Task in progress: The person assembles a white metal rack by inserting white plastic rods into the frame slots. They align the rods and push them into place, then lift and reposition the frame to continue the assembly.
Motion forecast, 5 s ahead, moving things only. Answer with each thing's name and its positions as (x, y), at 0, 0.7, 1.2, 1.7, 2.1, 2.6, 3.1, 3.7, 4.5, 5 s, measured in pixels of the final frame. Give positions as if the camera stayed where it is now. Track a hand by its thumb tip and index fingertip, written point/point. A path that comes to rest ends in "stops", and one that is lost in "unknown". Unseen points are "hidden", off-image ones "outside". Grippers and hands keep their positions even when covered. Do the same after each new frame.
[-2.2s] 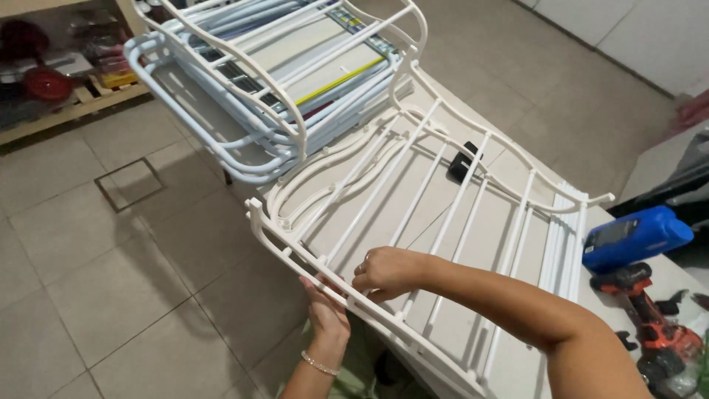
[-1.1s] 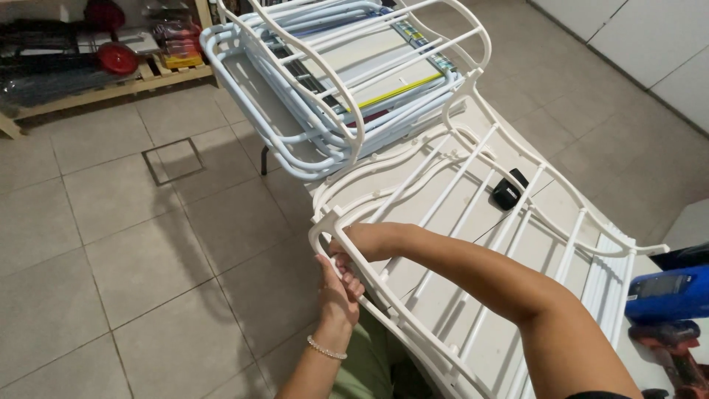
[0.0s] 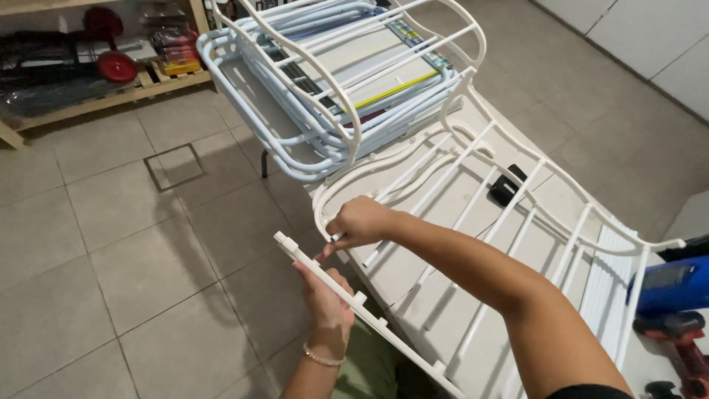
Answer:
white wavy plastic side frame: (366, 316) (362, 334) (399, 336) (415, 240) (496, 233) (436, 207) (358, 200) (369, 204) (433, 172) (467, 187)
white wavy side frame with rods: (537, 180) (537, 180) (537, 180) (537, 180) (537, 180) (537, 180) (549, 179) (646, 159) (630, 181) (596, 179)
white rod: (628, 321) (628, 321) (628, 321) (628, 321) (628, 321) (628, 321) (657, 363) outside outside outside
white rod: (567, 305) (567, 305) (567, 305) (567, 305) (567, 305) (567, 305) (603, 342) outside outside outside
white rod: (556, 283) (556, 283) (556, 283) (556, 283) (556, 283) (556, 283) (549, 299) (673, 336) (645, 350) (614, 335)
white rod: (495, 286) (495, 286) (495, 286) (495, 286) (495, 286) (495, 286) (502, 291) (585, 304) (566, 322) (545, 319)
white rod: (493, 238) (493, 238) (493, 238) (493, 238) (493, 238) (493, 238) (472, 246) (561, 267) (532, 289) (507, 287)
left hand: (292, 265)/(330, 255) (267, 263)/(291, 274) (164, 270)/(204, 271) (304, 382)/(369, 288) (438, 347)/(425, 245) (326, 291)/(306, 203) (293, 273)/(250, 207) (304, 272)/(272, 208) (399, 203)/(373, 185) (404, 190)/(404, 193)
right hand: (325, 257)/(345, 239) (358, 229)/(356, 221) (493, 342)/(483, 314) (490, 270)/(478, 282) (432, 298)/(414, 309) (621, 300)/(637, 298) (646, 296)/(631, 291) outside outside outside/(701, 358)

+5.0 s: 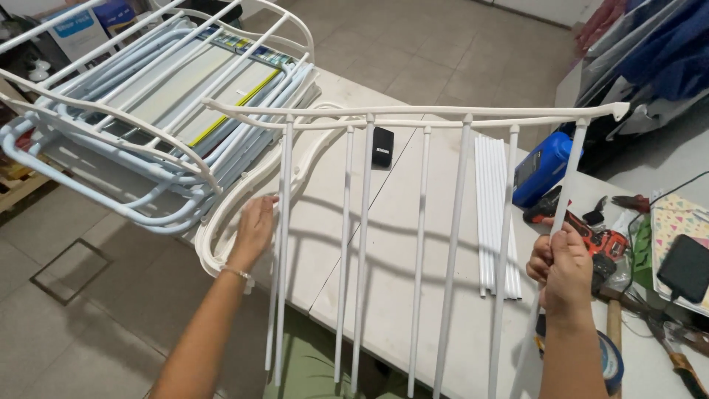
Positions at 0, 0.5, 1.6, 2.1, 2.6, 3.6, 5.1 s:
white wavy side frame with rods: (415, 116) hidden (317, 286) (335, 260) (354, 245) (366, 260) (366, 238)
white rod: (552, 249) (681, 235) (543, 168) (568, 191) (631, 306) (524, 261) (530, 225)
white rod: (502, 257) (608, 187) (456, 163) (530, 208) (555, 152) (372, 222) (367, 198)
white rod: (453, 249) (550, 191) (437, 166) (465, 158) (621, 174) (425, 168) (427, 172)
white rod: (420, 257) (453, 157) (357, 146) (407, 163) (372, 123) (335, 156) hidden
white rod: (362, 249) (374, 173) (321, 153) (358, 134) (449, 122) (386, 126) (400, 145)
left hand: (267, 197)/(278, 197) (212, 132)/(254, 147) (246, 171)/(270, 158) (234, 234)/(265, 220) (297, 186)/(310, 182) (357, 311)/(351, 277) (408, 321)/(406, 291)
right hand: (560, 229)/(547, 227) (700, 202)/(660, 200) (517, 207)/(525, 200) (534, 223)/(520, 223) (584, 303)/(562, 316) (438, 330)/(430, 333) (409, 314)/(401, 327)

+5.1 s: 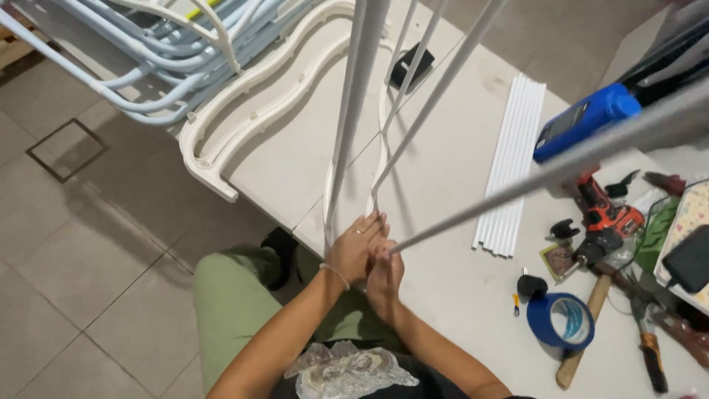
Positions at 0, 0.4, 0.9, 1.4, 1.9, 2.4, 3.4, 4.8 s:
white rod: (543, 180) (570, 157) (496, 112) (484, 143) (459, 157) stops
white rod: (352, 111) (352, 111) (352, 111) (352, 111) (352, 111) (385, 86) (447, 77) (468, 158)
left hand: (386, 256)/(391, 227) (385, 255)/(385, 215) (392, 261)/(386, 216) (393, 265)/(395, 238) (341, 239)/(335, 200) (338, 246)/(338, 201) (344, 241)/(335, 196) (355, 238)/(327, 192)
right hand: (387, 250)/(377, 260) (430, 243)/(397, 268) (463, 214)/(475, 194) (464, 219)/(466, 201) (341, 228)/(338, 204) (341, 206)/(329, 225) (400, 188)/(364, 204) (451, 186)/(458, 171)

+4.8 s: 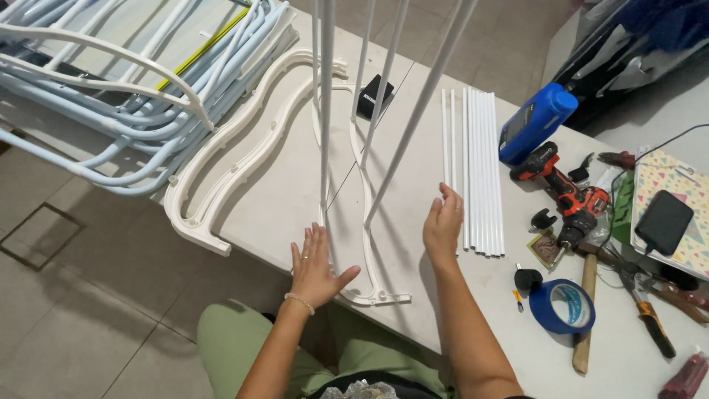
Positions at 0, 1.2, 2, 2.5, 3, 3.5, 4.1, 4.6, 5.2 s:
white wavy side frame with rods: (347, 199) (347, 199) (347, 199) (347, 199) (347, 199) (347, 199) (347, 199) (347, 224) (351, 227)
white rod: (417, 114) (433, 116) (440, 119) (437, 110) (447, 109) (490, 95) (461, 165) (456, 168) (456, 168)
white rod: (326, 105) (326, 105) (326, 105) (326, 105) (326, 105) (326, 105) (326, 105) (316, 113) (308, 113)
white rod: (383, 83) (383, 83) (383, 83) (383, 83) (383, 83) (383, 83) (383, 83) (407, 93) (417, 88)
left hand: (362, 268)/(325, 229) (374, 272)/(364, 239) (374, 270)/(360, 239) (369, 272)/(361, 244) (372, 272)/(362, 243) (364, 269)/(360, 238) (370, 260)/(358, 236) (317, 285)/(314, 275) (319, 254)/(316, 224)
right hand: (439, 201)/(442, 186) (400, 196)/(383, 220) (392, 205)/(371, 214) (374, 210)/(369, 235) (388, 212)/(378, 234) (474, 171)/(473, 175) (457, 220)/(466, 198) (317, 203)/(309, 205) (325, 202)/(315, 226)

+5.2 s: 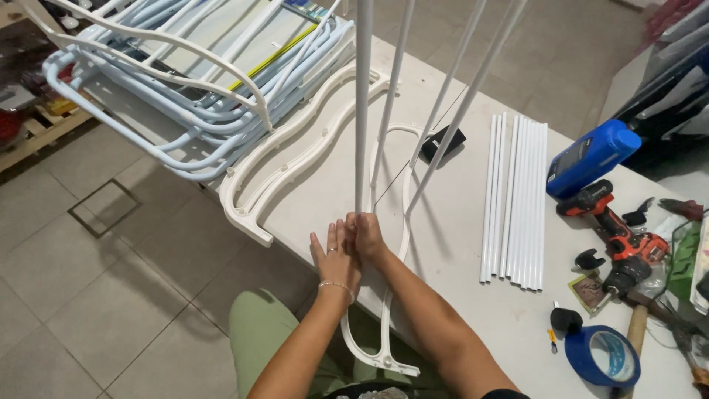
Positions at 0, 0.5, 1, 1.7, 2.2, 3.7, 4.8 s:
white wavy side frame with rods: (385, 238) (385, 238) (385, 238) (385, 238) (385, 238) (385, 238) (360, 233)
white rod: (363, 122) (380, 114) (367, 115) (406, 98) (537, 147) (521, 196) (521, 196)
white rod: (463, 109) (463, 109) (463, 109) (463, 109) (463, 109) (463, 109) (435, 125)
small black rectangular device: (442, 146) (442, 146) (442, 146) (442, 146) (442, 146) (672, 268) (695, 397)
left hand: (353, 257)/(353, 228) (357, 257)/(353, 231) (356, 257)/(351, 229) (361, 247)/(349, 226) (357, 248)/(347, 227) (361, 247)/(349, 221) (382, 246)/(361, 207)
right hand: (365, 209)/(352, 230) (373, 191)/(359, 227) (360, 209)/(348, 230) (402, 169)/(381, 197) (525, 227)/(532, 224) (598, 265)/(660, 256) (398, 213)/(404, 201)

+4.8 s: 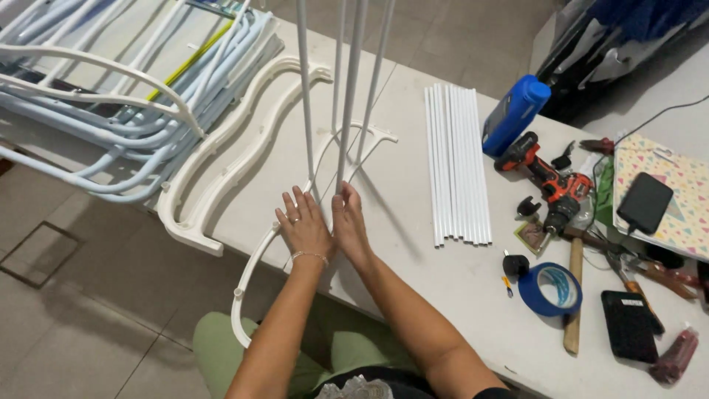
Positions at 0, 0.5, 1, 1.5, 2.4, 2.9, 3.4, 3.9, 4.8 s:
white rod: (350, 100) (366, 77) (364, 77) (303, 76) (352, 81) (337, 80) (405, 55) (457, 130) (446, 153)
left hand: (333, 231)/(306, 196) (327, 222)/(312, 198) (333, 211)/(310, 194) (334, 211)/(313, 194) (324, 213)/(312, 193) (326, 219)/(314, 196) (338, 208)/(314, 195) (336, 212)/(313, 197) (329, 217)/(312, 195)
right hand: (337, 194)/(345, 182) (342, 179)/(331, 202) (344, 171)/(342, 199) (328, 164)/(329, 197) (342, 179)/(334, 186) (340, 184)/(331, 205) (381, 133)/(357, 156) (460, 193)/(463, 191) (316, 158)/(324, 143)

